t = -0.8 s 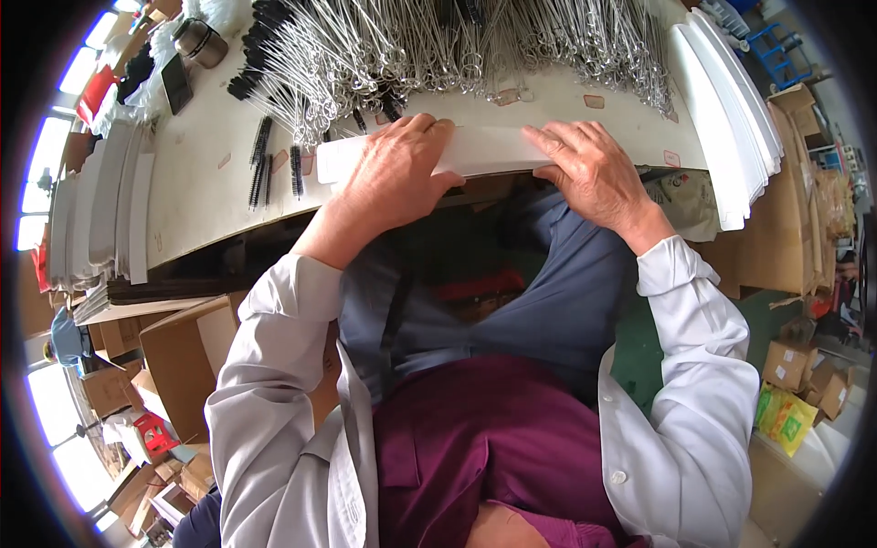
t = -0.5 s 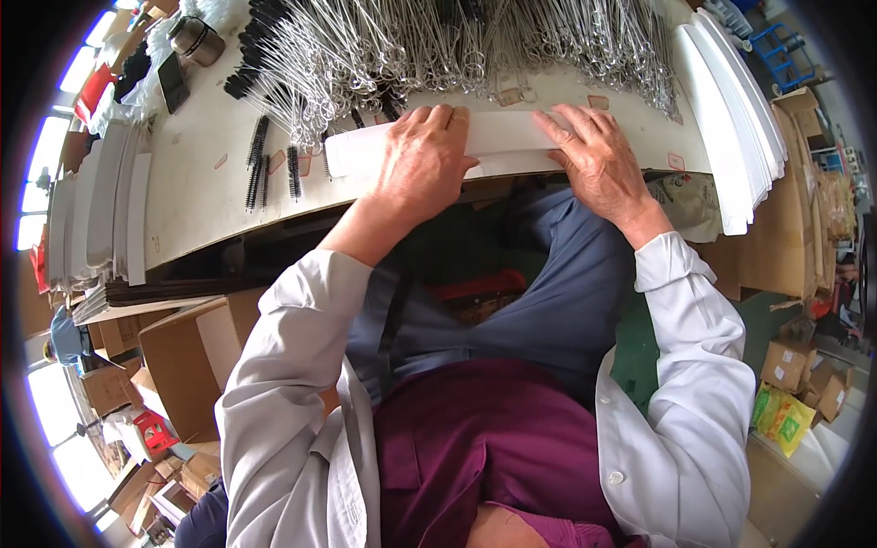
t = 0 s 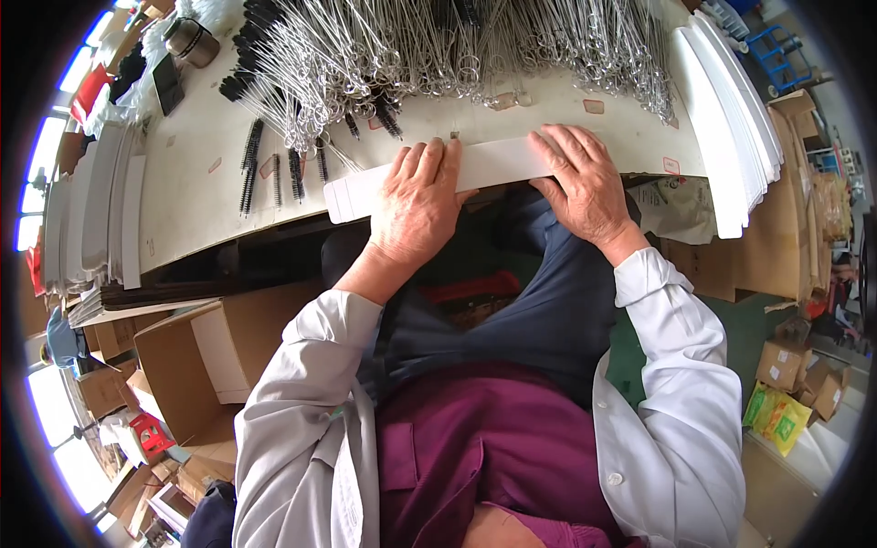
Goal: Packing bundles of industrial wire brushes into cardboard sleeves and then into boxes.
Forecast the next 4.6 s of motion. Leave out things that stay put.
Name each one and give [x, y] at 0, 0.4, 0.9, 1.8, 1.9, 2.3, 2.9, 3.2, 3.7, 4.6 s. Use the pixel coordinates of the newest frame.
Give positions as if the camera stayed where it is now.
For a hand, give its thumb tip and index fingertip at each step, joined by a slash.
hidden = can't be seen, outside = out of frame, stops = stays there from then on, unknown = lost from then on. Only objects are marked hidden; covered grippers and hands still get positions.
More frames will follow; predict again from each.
white cardboard sleeve box: [473, 167] [472, 170] [466, 170] [453, 242] [450, 230] [454, 248] [460, 271] [459, 276] [469, 279] [463, 294]
left hand: [472, 191]/[456, 138] [454, 193]/[454, 145] [404, 206]/[408, 157] [449, 274]/[439, 222] [443, 267]/[428, 226] [442, 293]/[421, 245] [473, 301]/[451, 244] [474, 304]/[455, 251] [474, 301]/[462, 270] [480, 310]/[453, 285]
right hand: [536, 179]/[534, 132] [536, 184]/[534, 140] [517, 184]/[520, 133] [492, 237]/[472, 209] [496, 238]/[492, 197] [492, 258]/[504, 220] [468, 273]/[468, 291] [460, 287]/[462, 298] [465, 289]/[474, 257] [472, 272]/[471, 276]

